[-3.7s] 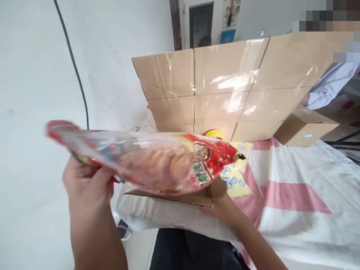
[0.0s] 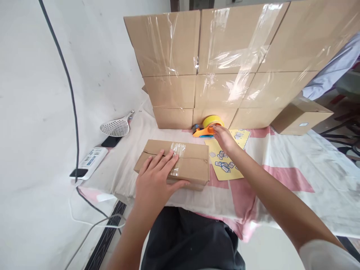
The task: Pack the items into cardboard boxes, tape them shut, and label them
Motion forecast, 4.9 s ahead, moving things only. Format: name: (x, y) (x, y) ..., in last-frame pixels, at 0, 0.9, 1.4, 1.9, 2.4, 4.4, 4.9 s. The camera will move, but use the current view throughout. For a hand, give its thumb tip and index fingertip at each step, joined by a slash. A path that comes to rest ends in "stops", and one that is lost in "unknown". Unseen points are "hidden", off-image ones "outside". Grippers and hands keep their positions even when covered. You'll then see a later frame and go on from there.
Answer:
small cardboard box: (173, 164) (169, 149) (165, 147) stops
orange tape dispenser with yellow roll: (209, 127) (226, 108) (222, 108) (238, 104) (234, 115) (264, 108) (207, 131)
strip of clear tape: hidden hidden hidden hidden (219, 150) (233, 197) (204, 169)
left hand: (187, 180)/(180, 156) (184, 143)/(176, 126) (206, 133)/(207, 136) (226, 131)/(226, 139) (227, 154)/(224, 153) (232, 193)/(235, 195) (211, 175)/(210, 177)
right hand: (213, 125)/(213, 128) (251, 84)/(231, 92) (230, 99)/(211, 103) (241, 92)/(226, 94) (242, 85)/(238, 103) (292, 75)/(264, 89) (208, 116)/(205, 121)

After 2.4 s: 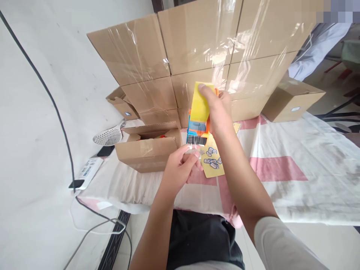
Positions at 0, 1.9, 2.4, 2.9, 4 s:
orange tape dispenser with yellow roll: (201, 111) (237, 98) (193, 127) hidden (187, 127)
strip of clear tape: (194, 148) (213, 192) (185, 167) (174, 172) (158, 167)
left hand: (199, 151)/(201, 150) (212, 188)/(217, 190) (190, 173)/(192, 174) (172, 171)/(175, 172) (161, 174)/(166, 174)
right hand: (199, 81)/(202, 98) (254, 61)/(233, 79) (191, 113)/(190, 118) unknown

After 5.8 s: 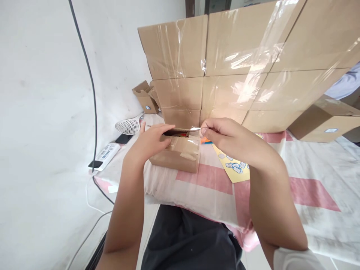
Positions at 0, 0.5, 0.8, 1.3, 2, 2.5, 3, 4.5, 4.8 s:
strip of clear tape: (194, 137) (183, 140) (173, 139) (168, 144) (169, 142) (172, 141) (168, 141) (172, 139) (172, 139)
left hand: (168, 138)/(176, 128) (172, 151)/(174, 139) (177, 155)/(166, 133) (177, 155)/(162, 129) (177, 156)/(155, 126) (176, 156)/(162, 131) (177, 157)/(158, 130) (175, 153)/(169, 137) (174, 153)/(172, 140)
right hand: (205, 131)/(209, 142) (184, 131)/(197, 139) (174, 129)/(181, 133) (164, 136)/(173, 142) (170, 129)/(176, 134) (177, 125)/(181, 130) (169, 127)/(176, 133) (182, 125)/(188, 114) (175, 124)/(180, 128)

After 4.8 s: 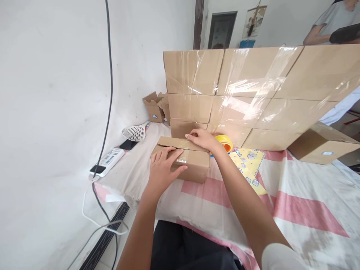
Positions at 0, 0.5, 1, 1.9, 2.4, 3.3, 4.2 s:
left hand: (184, 164)/(182, 151) (185, 165)/(183, 152) (194, 167)/(191, 151) (193, 168)/(195, 158) (192, 169)/(193, 160) (190, 176)/(191, 168) (189, 176)/(189, 167)
right hand: (186, 136)/(189, 140) (183, 140)/(190, 149) (183, 139)/(189, 149) (183, 143)/(189, 148) (183, 143)/(193, 147) (239, 169)/(238, 167) (243, 184)/(245, 187)

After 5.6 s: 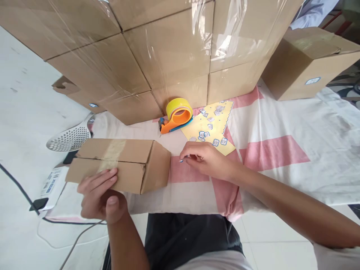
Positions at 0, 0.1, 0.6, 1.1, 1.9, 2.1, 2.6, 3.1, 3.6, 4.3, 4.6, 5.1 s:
small blue and white label sticker: (182, 160) (176, 166) (161, 179) (163, 175) (160, 178) (160, 176) (161, 174) (162, 171) (163, 172) (162, 173) stops
right hand: (187, 157)/(182, 164) (182, 163)/(173, 167) (164, 176)/(165, 177) (164, 173)/(165, 173) (163, 178)/(163, 178) (163, 176)/(163, 174) (163, 175)/(163, 167) (160, 179)/(159, 150) (160, 175)/(161, 153) (162, 170)/(161, 152) (161, 170)/(161, 154) (158, 180)/(164, 159)

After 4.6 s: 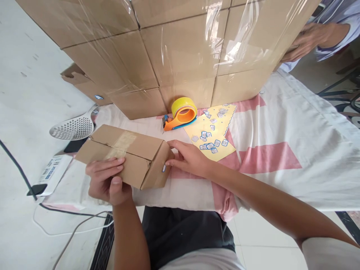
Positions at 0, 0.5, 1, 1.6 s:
right hand: (164, 164)/(165, 149) (160, 173)/(167, 155) (163, 165)/(168, 156) (164, 176)/(166, 153)

